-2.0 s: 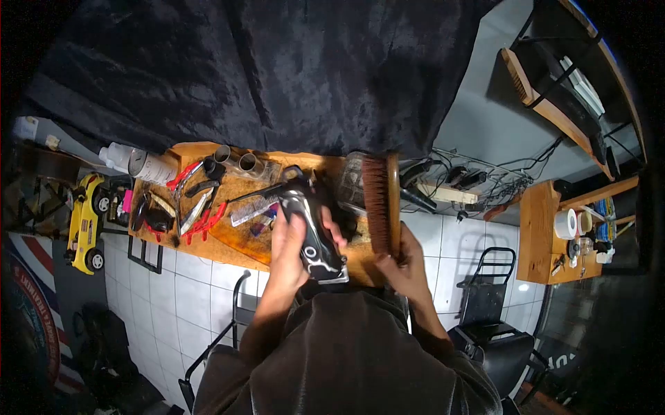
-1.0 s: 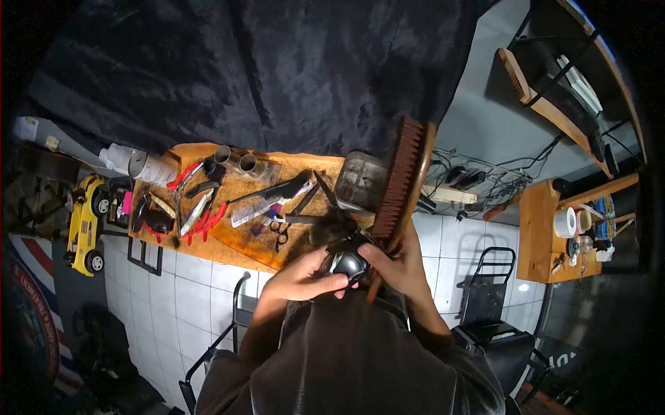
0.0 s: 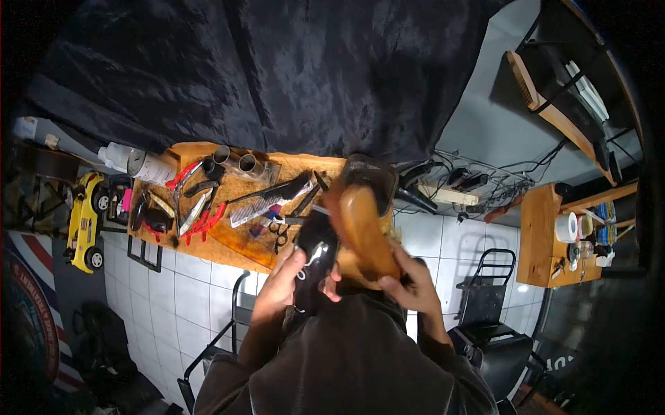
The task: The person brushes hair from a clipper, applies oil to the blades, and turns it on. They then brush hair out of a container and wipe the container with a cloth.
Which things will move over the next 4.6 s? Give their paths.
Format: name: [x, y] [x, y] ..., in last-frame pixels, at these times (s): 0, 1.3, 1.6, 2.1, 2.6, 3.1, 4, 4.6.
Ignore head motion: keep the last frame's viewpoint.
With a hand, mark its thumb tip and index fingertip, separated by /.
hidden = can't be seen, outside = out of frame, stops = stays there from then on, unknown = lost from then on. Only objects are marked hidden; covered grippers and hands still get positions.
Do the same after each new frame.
black hair clipper: [314, 261] [323, 276] [336, 268] [334, 272] [326, 267] [325, 275] [324, 271] [329, 258]
wooden bristle brush: [364, 233] [351, 248] [338, 220] [333, 226] [334, 230] [346, 223] [322, 239] [363, 198]
left hand: [297, 248]/[328, 244] [334, 283]/[344, 255] [346, 289]/[349, 254] [345, 290]/[343, 257] [341, 280]/[340, 255] [308, 274]/[337, 254] [346, 271]/[335, 234] [349, 277]/[340, 232]
right hand: [377, 280]/[382, 237] [381, 277]/[373, 241] [370, 256]/[367, 216] [365, 261]/[361, 224] [369, 265]/[362, 233] [377, 260]/[374, 224] [354, 266]/[353, 227] [373, 244]/[383, 205]

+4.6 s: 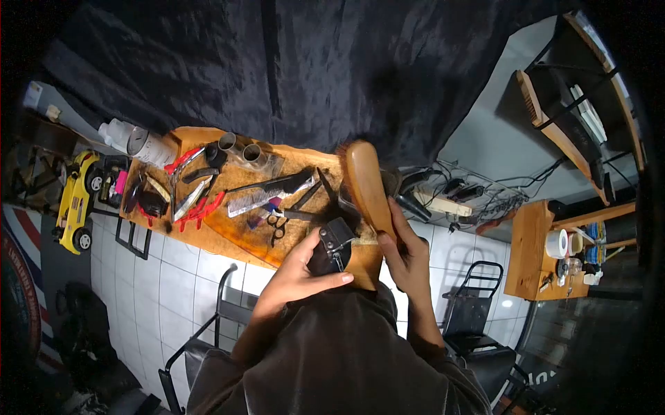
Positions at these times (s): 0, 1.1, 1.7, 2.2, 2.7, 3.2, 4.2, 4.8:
black hair clipper: [330, 252] [305, 281] [311, 284] [308, 264] [318, 275] [322, 270] [310, 239] [305, 242]
wooden bristle brush: [369, 195] [338, 254] [338, 254] [357, 228] [365, 205] [347, 216] [341, 227] [337, 234]
left hand: [350, 273]/[343, 228] [326, 267]/[322, 226] [328, 267]/[325, 221] [319, 271]/[314, 217] [318, 298]/[335, 240] [325, 298]/[343, 256] [323, 260]/[309, 208] [330, 256]/[311, 210]
right hand: [376, 241]/[388, 204] [360, 284]/[359, 243] [368, 273]/[363, 244] [373, 274]/[374, 235] [377, 247]/[381, 217] [370, 254]/[374, 218] [361, 271]/[365, 234] [361, 271]/[363, 239]

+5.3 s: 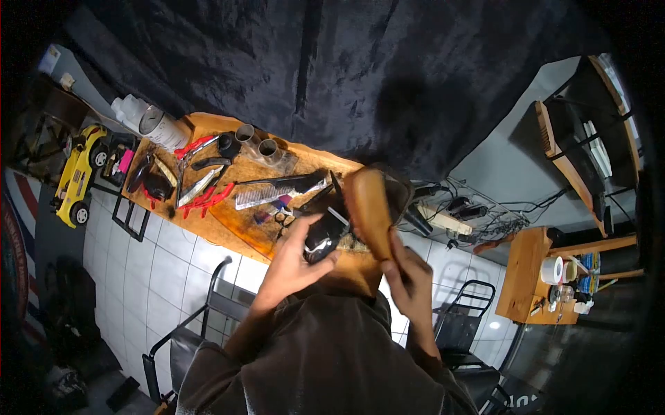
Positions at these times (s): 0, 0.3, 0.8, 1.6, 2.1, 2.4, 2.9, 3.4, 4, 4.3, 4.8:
black hair clipper: [323, 237] [319, 244] [311, 243] [332, 254] [320, 249] [328, 270] [331, 264] [331, 261] [325, 261] [311, 275] [326, 277]
wooden bristle brush: [371, 216] [346, 224] [348, 236] [356, 220] [367, 228] [379, 205] [367, 218] [370, 219] [374, 215] [343, 248] [343, 233]
left hand: [337, 254]/[323, 217] [329, 258]/[326, 220] [323, 258]/[308, 214] [327, 271]/[316, 238] [316, 241]/[327, 210] [324, 263]/[342, 224] [346, 269]/[347, 225] [344, 271]/[346, 233] [327, 255]/[331, 223] [337, 276]/[340, 242] [334, 269]/[342, 237]
right hand: [382, 264]/[388, 233] [367, 269]/[369, 237] [371, 275]/[375, 246] [376, 268]/[381, 235] [381, 273]/[387, 240] [390, 251]/[401, 219] [377, 262]/[389, 231] [378, 266]/[391, 233] [383, 260]/[396, 227] [370, 280]/[376, 249] [368, 271]/[373, 242]

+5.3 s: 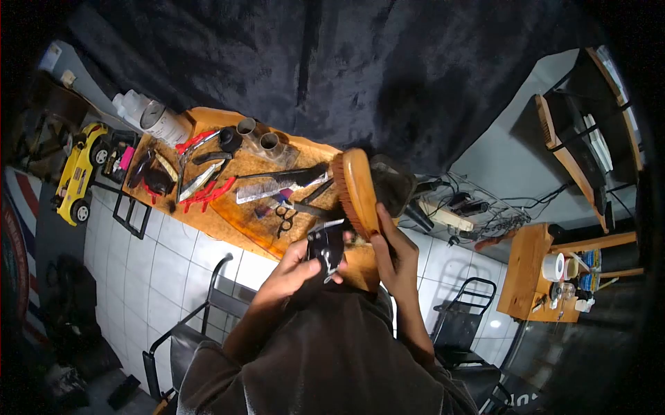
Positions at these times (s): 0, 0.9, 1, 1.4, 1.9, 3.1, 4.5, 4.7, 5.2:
black hair clipper: [322, 259] [318, 263] [318, 259] [310, 270] [315, 270] [308, 266] [417, 248] [421, 247] [434, 237]
wooden bristle brush: [357, 197] [343, 212] [351, 204] [335, 233] [354, 237] [353, 209] [305, 224] stops
large black drape cloth: [306, 68] [306, 68] [306, 68] [306, 68] [306, 68] [306, 68] [354, 14] [341, 3] [340, 2]
left hand: [325, 261]/[341, 238] [320, 246]/[333, 226] [319, 239]/[333, 220] [314, 241]/[331, 224] [318, 252]/[333, 230] [300, 274]/[330, 241] [422, 265]/[430, 231] [428, 263]/[436, 232] [447, 238]/[449, 215]
right hand: [370, 242]/[379, 211] [364, 254]/[370, 223] [369, 246]/[376, 216] [356, 271]/[363, 239] [374, 270]/[375, 241] [371, 247]/[380, 213] [432, 179]/[440, 167] [417, 176]/[422, 175] [418, 168]/[422, 160]

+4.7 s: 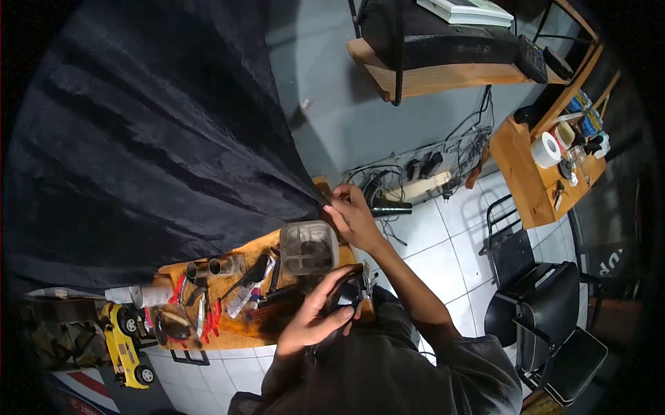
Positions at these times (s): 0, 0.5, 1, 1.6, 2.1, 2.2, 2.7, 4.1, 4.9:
black hair clipper: [344, 298] [349, 283] [345, 257] [343, 266] [335, 290] [333, 295] [323, 312] [307, 336] [309, 339]
green oil bottle with red nozzle: hidden hidden [306, 182] [339, 191] [379, 244] [381, 248] [391, 275] [348, 272] [355, 286]
large black drape cloth: [156, 145] [156, 143] [151, 140] [167, 146] [163, 239] stops
left hand: [355, 311]/[358, 268] [359, 278]/[360, 244] [335, 227]/[338, 210] [335, 236]/[337, 217] [320, 273]/[327, 239] [323, 291]/[323, 244] [335, 316]/[323, 275] [320, 340]/[306, 290] [326, 339]/[299, 289]
right hand: [330, 211]/[333, 207] [325, 204]/[325, 192] [317, 200]/[312, 171] [337, 206]/[339, 179] [375, 260]/[375, 230] [378, 267]/[376, 235] [413, 285]/[395, 248] [341, 293]/[359, 240] [341, 302]/[352, 276]

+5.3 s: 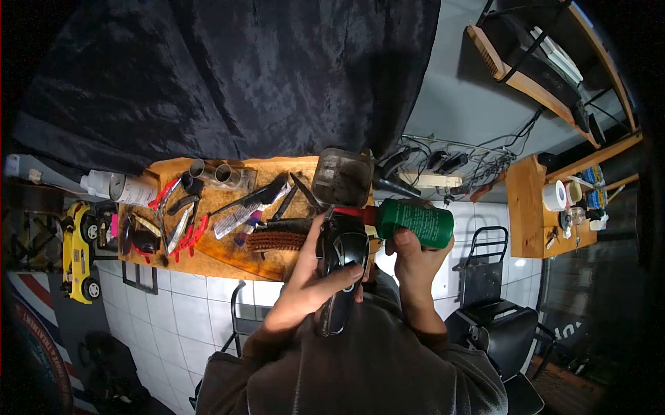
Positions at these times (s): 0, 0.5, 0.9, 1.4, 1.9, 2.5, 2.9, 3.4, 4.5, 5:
black hair clipper: [340, 268] [328, 266] [340, 269] [344, 274] [344, 276] [334, 272] [329, 268] [335, 269] [336, 260] [358, 240]
green oil bottle with red nozzle: [408, 222] [416, 220] [409, 225] [413, 229] [413, 229] [417, 223] [419, 222] [409, 220] [405, 212] [398, 168]
left hand: [362, 269]/[345, 209] [347, 265]/[330, 209] [360, 274]/[346, 216] [367, 278]/[347, 218] [367, 280]/[350, 220] [354, 271]/[335, 215] [346, 268]/[328, 211] [355, 269]/[336, 215] [349, 259]/[345, 212] [374, 237]/[368, 204]
right hand: [392, 231]/[402, 211] [405, 224]/[410, 213] [388, 233]/[403, 215] [394, 235]/[406, 219] [399, 232]/[410, 222] [404, 223]/[410, 218] [407, 220]/[412, 216] [395, 221]/[403, 218] [432, 209]/[408, 191] [393, 184]/[407, 157]

